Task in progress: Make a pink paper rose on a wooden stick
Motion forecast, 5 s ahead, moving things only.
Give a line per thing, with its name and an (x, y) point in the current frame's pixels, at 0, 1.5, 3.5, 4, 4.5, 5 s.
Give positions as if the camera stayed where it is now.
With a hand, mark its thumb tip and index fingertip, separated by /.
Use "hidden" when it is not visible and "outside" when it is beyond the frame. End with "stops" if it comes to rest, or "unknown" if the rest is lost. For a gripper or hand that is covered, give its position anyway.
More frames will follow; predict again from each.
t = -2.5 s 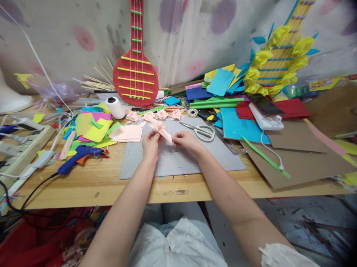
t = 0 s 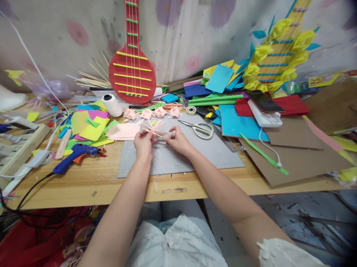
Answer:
left hand: (154, 130)/(148, 132) (162, 136)/(161, 136) unknown
right hand: (163, 138)/(168, 133) (167, 134)/(166, 135) (161, 135)/(163, 138) (162, 138)/(157, 136) (161, 136)/(161, 136) (160, 136)/(162, 137)

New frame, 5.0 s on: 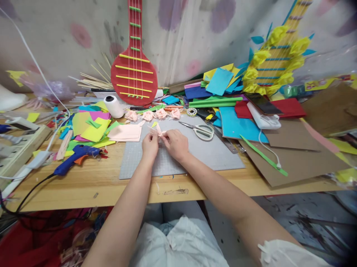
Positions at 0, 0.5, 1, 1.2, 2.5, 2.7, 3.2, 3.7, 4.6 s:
thin wooden stick: hidden hidden (162, 135) (162, 135) (172, 130) (173, 129) (171, 133) stops
left hand: (157, 131)/(158, 138) (158, 131)/(158, 138) (159, 134)/(158, 135) (154, 133)/(154, 134) (169, 139)/(161, 130) (166, 137)/(158, 130) (162, 134)/(158, 133) stops
right hand: (162, 137)/(163, 138) (162, 137)/(162, 136) (167, 138)/(164, 133) (169, 140)/(165, 135) (173, 135)/(174, 137) (173, 134)/(174, 137) (173, 136)/(170, 135) (165, 140)/(164, 135) (167, 137)/(165, 134)

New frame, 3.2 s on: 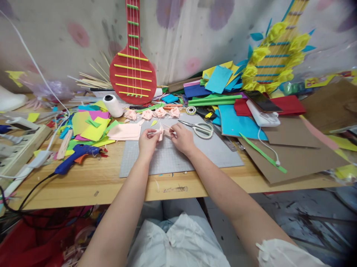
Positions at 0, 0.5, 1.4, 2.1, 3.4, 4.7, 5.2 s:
right hand: (172, 134)/(169, 133) (164, 138)/(163, 134) (166, 135)/(164, 132) (165, 136)/(162, 134) (167, 134)/(162, 131) (168, 132)/(168, 129) (171, 129)/(172, 127)

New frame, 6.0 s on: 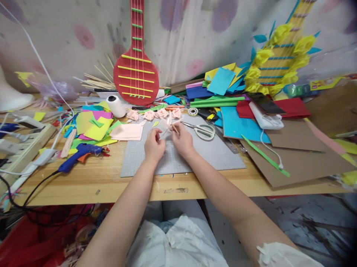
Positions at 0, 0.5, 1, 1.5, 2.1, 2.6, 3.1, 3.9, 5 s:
pink folded paper flower: (168, 128) (160, 126) (164, 131) (158, 128) (160, 127) (159, 130) (165, 129) (170, 132) (164, 131)
thin wooden stick: (176, 130) (159, 143) (160, 143) (160, 142) (168, 133) (155, 138) (159, 134) (164, 135) hidden
left hand: (162, 140)/(163, 133) (161, 131)/(159, 132) (161, 132)/(158, 132) (156, 129)/(151, 131) (160, 131)/(156, 131) (158, 137)/(157, 131) (160, 133)/(157, 131) (166, 134)/(163, 129) (165, 133)/(160, 132)
right hand: (174, 133)/(171, 127) (166, 143)/(158, 135) (168, 134)/(172, 123) (165, 140)/(166, 134) (168, 135)/(163, 132) (163, 142)/(155, 134) (165, 139)/(162, 137) (168, 136)/(165, 134) (172, 129)/(174, 125)

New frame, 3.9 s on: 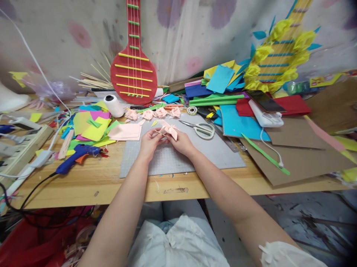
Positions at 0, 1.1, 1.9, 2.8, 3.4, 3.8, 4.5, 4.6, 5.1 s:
pink folded paper flower: (169, 131) (163, 131) (152, 132) (153, 132) (156, 128) (158, 131) (165, 127) (164, 127) (162, 129)
thin wooden stick: (163, 135) hidden (175, 134) (167, 135) (164, 133) hidden hidden hidden hidden
left hand: (165, 134)/(162, 129) (163, 133)/(159, 132) (155, 129)/(153, 129) (152, 130)/(150, 131) (155, 129)/(152, 129) (157, 131)/(154, 130) (165, 131)/(160, 132) (165, 131)/(160, 132) (160, 129)/(155, 131)
right hand: (166, 135)/(164, 134) (171, 129)/(173, 124) (169, 133)/(170, 133) (167, 137)/(169, 137) (168, 134)/(171, 138) (166, 140)/(171, 124) (167, 128)/(168, 126) (167, 129)/(168, 126) (167, 132)/(170, 129)

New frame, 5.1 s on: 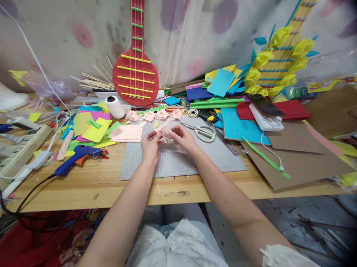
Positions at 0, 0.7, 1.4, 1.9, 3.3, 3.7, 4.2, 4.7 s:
pink folded paper flower: (163, 131) (158, 130) (158, 129) (157, 133) (158, 130) (156, 130) (164, 136) (169, 130)
thin wooden stick: hidden (161, 134) (162, 136) (162, 139) (161, 137) (160, 138) (171, 133) (173, 128)
left hand: (162, 131)/(156, 133) (153, 131)/(151, 129) (153, 132)/(152, 131) (150, 134)/(151, 132) (156, 133)/(154, 132) (152, 131)/(150, 130) (160, 135)/(157, 130) (171, 140)/(158, 129)
right hand: (169, 134)/(171, 131) (166, 138)/(169, 143) (166, 140)/(168, 142) (164, 143)/(165, 144) (165, 142)/(167, 144) (168, 147)/(171, 147) (169, 139)/(172, 136) (172, 134)/(176, 138)

